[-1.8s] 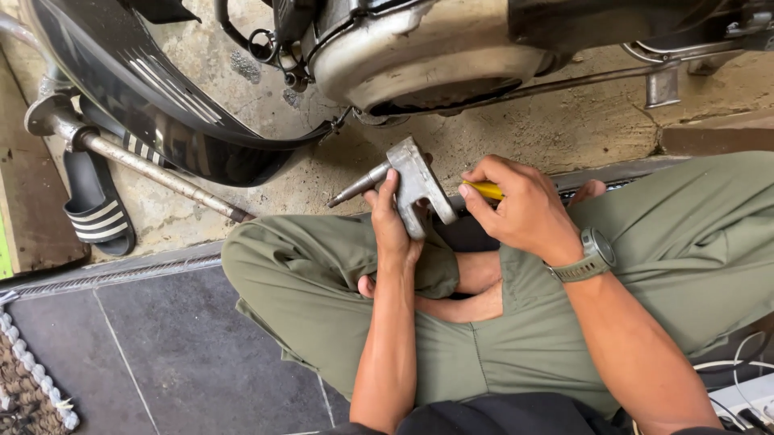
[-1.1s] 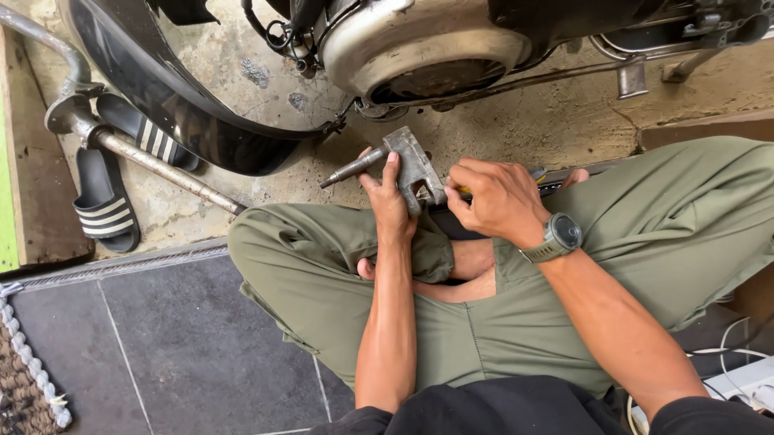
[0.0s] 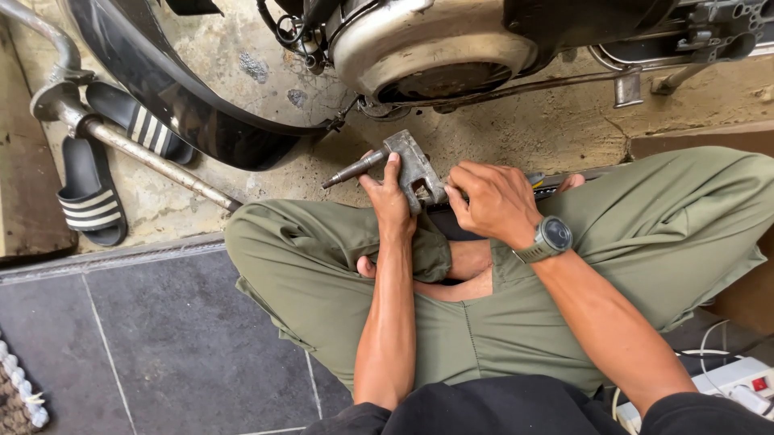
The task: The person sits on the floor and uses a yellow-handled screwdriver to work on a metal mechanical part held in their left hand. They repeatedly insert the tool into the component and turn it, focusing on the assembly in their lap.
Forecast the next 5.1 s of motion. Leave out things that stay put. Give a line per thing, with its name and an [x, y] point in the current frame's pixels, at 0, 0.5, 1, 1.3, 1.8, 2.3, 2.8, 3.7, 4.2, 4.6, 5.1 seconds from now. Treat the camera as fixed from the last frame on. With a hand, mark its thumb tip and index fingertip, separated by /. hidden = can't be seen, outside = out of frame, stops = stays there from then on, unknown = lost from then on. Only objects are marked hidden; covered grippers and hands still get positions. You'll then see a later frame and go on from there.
left hand: [389, 157]/[367, 155] [389, 155]/[370, 155] [392, 154]/[372, 153] [393, 155]/[371, 154] [395, 153]/[373, 150] [397, 155]/[373, 149] [397, 155]/[373, 148] [401, 156]/[375, 146] stops
right hand: [451, 189]/[465, 197] [448, 184]/[462, 192] [448, 182]/[459, 190] [452, 177]/[460, 191] [449, 178]/[460, 191] [452, 177]/[464, 190] [456, 180]/[464, 192] [452, 179]/[463, 186] stops

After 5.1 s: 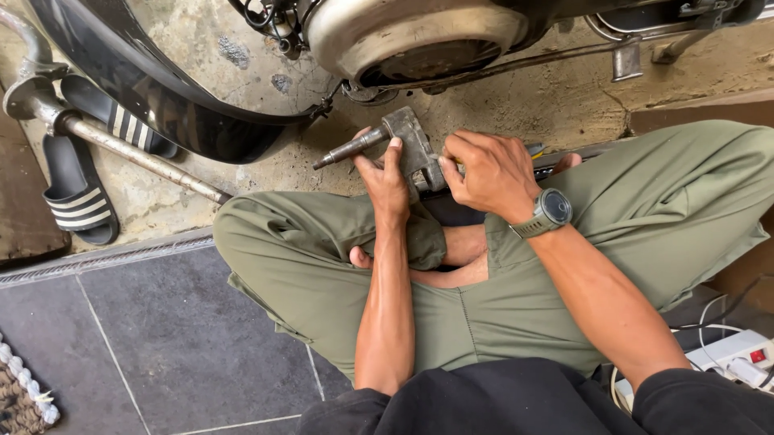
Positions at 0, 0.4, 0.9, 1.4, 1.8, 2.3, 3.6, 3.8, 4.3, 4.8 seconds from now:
yellow-handled screwdriver: [458, 164] [459, 166] [485, 144] [488, 133] [473, 137] [458, 156] [452, 167] hidden hidden hidden
left hand: [395, 142]/[367, 130] [395, 137]/[368, 127] [384, 146]/[362, 141] [386, 124]/[379, 131] stops
right hand: [448, 159]/[460, 168] [448, 161]/[459, 168] [466, 139]/[475, 136] [475, 124]/[477, 123] [459, 136]/[465, 126] [444, 153]/[454, 162] [439, 164]/[454, 169] [440, 167]/[455, 174] stops

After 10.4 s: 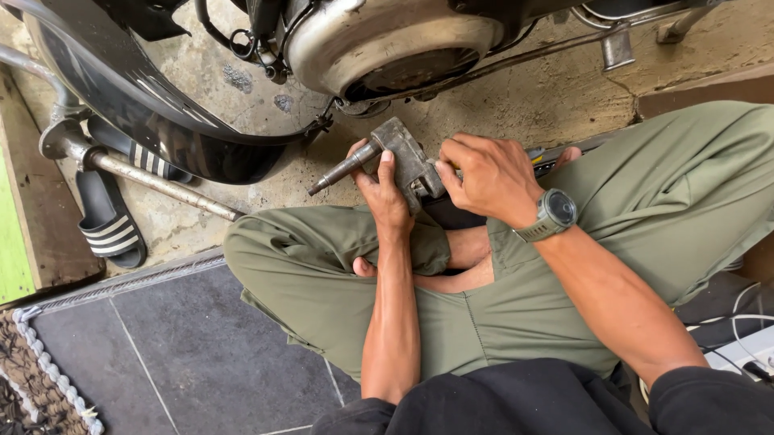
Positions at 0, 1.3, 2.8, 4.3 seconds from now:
yellow-handled screwdriver: hidden [475, 146] [443, 164] [451, 171]
left hand: [387, 150]/[363, 139] [379, 154]/[354, 148] [368, 153]/[353, 146] [378, 155]/[360, 146]
right hand: [443, 167]/[457, 172] [460, 143]/[469, 150] [435, 165]/[448, 174] [441, 170]/[454, 180]

